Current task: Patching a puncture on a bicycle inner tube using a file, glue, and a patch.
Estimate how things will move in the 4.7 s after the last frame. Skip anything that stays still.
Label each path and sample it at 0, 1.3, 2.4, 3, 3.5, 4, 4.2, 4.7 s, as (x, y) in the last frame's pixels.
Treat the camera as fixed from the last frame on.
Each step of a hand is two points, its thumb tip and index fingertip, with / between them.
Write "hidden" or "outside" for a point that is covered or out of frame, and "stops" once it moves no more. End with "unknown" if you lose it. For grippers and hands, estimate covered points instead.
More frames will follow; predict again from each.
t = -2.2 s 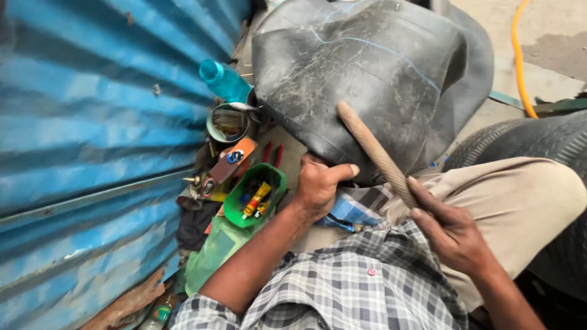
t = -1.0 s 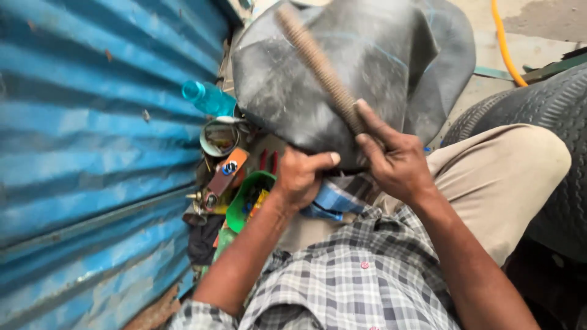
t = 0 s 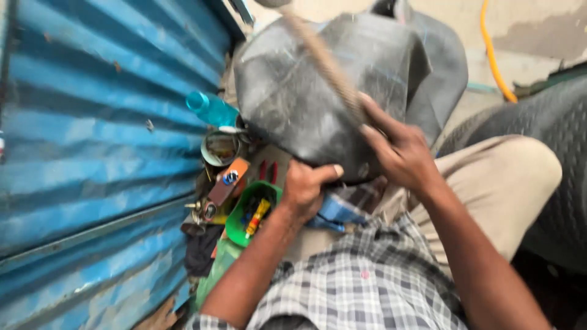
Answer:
long rusty metal file: (326, 66) (356, 156) (304, 103) (325, 67) (342, 78) (344, 61) (351, 161) (351, 168)
black rubber inner tube: (349, 90) (339, 87) (339, 90) (340, 90) (342, 88) (340, 90) (335, 88) (332, 88)
left hand: (341, 170)/(336, 137) (340, 168)/(339, 155) (334, 168)/(333, 153) (333, 170)/(332, 143) (335, 169)/(332, 149) (332, 170)/(333, 144) (334, 167)/(333, 149) (332, 168)/(332, 157)
right hand: (367, 130)/(368, 97) (388, 207)/(385, 177) (349, 157)/(344, 125) (357, 143)/(362, 106) (364, 136)/(369, 104) (373, 141)/(379, 107) (392, 196)/(391, 167) (386, 222)/(383, 190)

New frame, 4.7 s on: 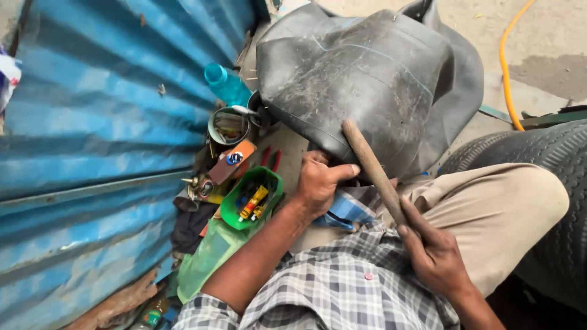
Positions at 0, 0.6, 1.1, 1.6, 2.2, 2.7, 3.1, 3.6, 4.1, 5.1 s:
long rusty metal file: (374, 172) (363, 123) (356, 111) (386, 189) (382, 179) (387, 173) (424, 90) (406, 82) (405, 76) (398, 88)
black rubber inner tube: (369, 92) (379, 94) (377, 95) (378, 93) (367, 94) (366, 94) (377, 97) (384, 96) (382, 94) (387, 99)
left hand: (357, 170)/(358, 159) (364, 171)/(365, 162) (360, 171)/(362, 162) (359, 174)/(361, 164) (357, 172)/(359, 164) (356, 170)/(355, 163) (363, 175)/(358, 164) (363, 173)/(365, 153) (360, 170)/(361, 147) (363, 178)/(363, 145)
right hand: (404, 230)/(404, 198) (392, 190)/(398, 155) (387, 170)/(392, 140) (416, 246)/(418, 217) (427, 228)/(423, 204) (424, 215)/(425, 184) (428, 170)/(435, 139) (413, 163)/(426, 132) (412, 148)/(423, 125) (410, 157)/(417, 128)

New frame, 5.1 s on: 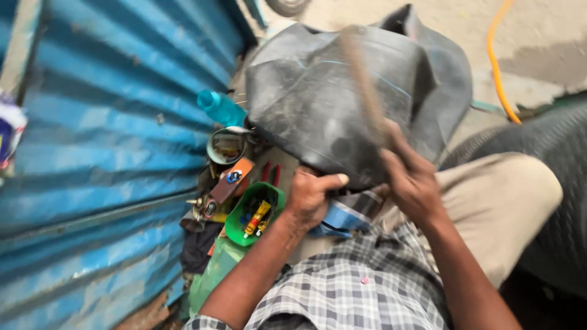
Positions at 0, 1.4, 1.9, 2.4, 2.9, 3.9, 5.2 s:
long rusty metal file: (367, 90) (300, 105) (293, 113) (299, 110) (303, 101) (336, 127) (351, 115)
black rubber inner tube: (357, 101) (354, 97) (348, 98) (349, 98) (346, 99) (344, 96) (331, 102)
left hand: (344, 180)/(342, 148) (344, 172)/(344, 150) (340, 174)/(341, 158) (337, 172)/(336, 154) (338, 176)/(338, 156) (339, 174)/(338, 167) (325, 171)/(323, 153)
right hand: (388, 154)/(391, 125) (356, 139)/(348, 112) (353, 149)/(345, 120) (354, 147)/(348, 120) (356, 147)/(347, 119) (372, 187)/(371, 157) (379, 185)/(378, 153)

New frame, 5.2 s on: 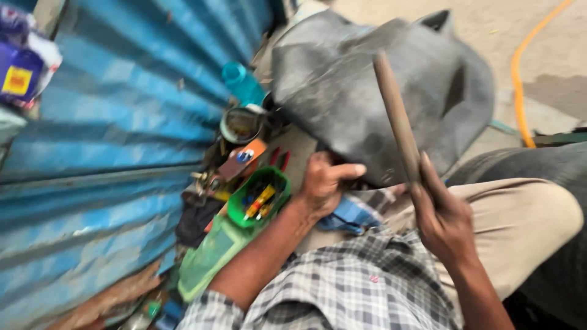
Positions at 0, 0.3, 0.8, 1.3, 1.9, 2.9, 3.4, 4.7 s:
long rusty metal file: (398, 117) (343, 81) (379, 85) (413, 123) (429, 116) (443, 89) (433, 127) (374, 125)
black rubber inner tube: (381, 99) (383, 96) (393, 103) (396, 99) (395, 101) (402, 106) (397, 100) (392, 98)
left hand: (359, 170)/(360, 151) (361, 171)/(365, 155) (364, 175)/(368, 161) (369, 178)/(370, 162) (367, 177)/(370, 163) (373, 178)/(377, 165) stops
right hand: (414, 194)/(419, 162) (380, 150)/(383, 122) (401, 150)/(407, 122) (428, 189)/(437, 163) (437, 192)/(444, 165) (439, 158)/(450, 130) (435, 197)/(448, 175) (398, 188)/(406, 159)

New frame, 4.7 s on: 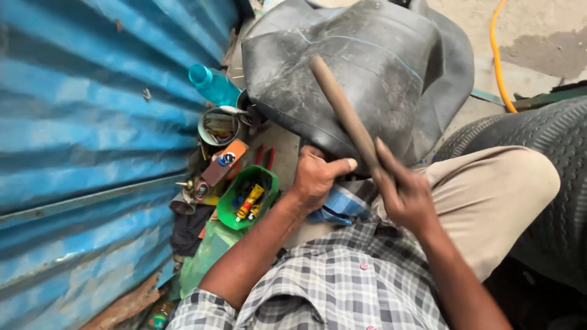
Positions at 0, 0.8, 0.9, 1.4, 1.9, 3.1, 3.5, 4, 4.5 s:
long rusty metal file: (346, 112) (373, 162) (358, 140) (335, 122) (341, 113) (397, 101) (306, 84) (313, 83) (334, 74)
black rubber inner tube: (358, 82) (350, 87) (350, 84) (343, 82) (344, 87) (351, 86) (359, 80) (351, 84) (359, 83)
right hand: (378, 172)/(382, 142) (413, 200)/(413, 174) (391, 193)/(388, 164) (381, 173)/(377, 141) (382, 157)/(381, 128) (413, 168)/(415, 140) (360, 145)/(356, 115) (356, 140)/(357, 110) (368, 144)/(373, 114)

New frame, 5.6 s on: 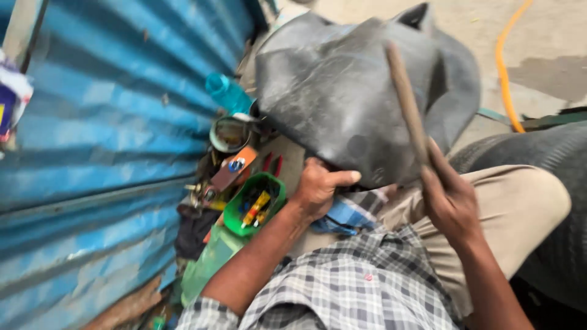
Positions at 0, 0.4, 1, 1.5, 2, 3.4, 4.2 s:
long rusty metal file: (408, 103) (364, 81) (407, 100) (407, 99) (405, 192) hidden (404, 221)
yellow and red glue tube: (256, 207) (256, 207) (256, 207) (256, 207) hidden (264, 206) (412, 188)
left hand: (356, 177)/(354, 154) (357, 177)/(359, 148) (360, 176)/(362, 155) (358, 173)/(358, 158) (309, 166)/(319, 153) (262, 231)/(261, 203) (354, 206)/(354, 192)
right hand: (425, 171)/(427, 145) (393, 142)/(399, 111) (424, 171)/(430, 142) (429, 169)/(433, 139) (441, 243)/(440, 217) (340, 237)/(343, 192) (424, 213)/(443, 176)

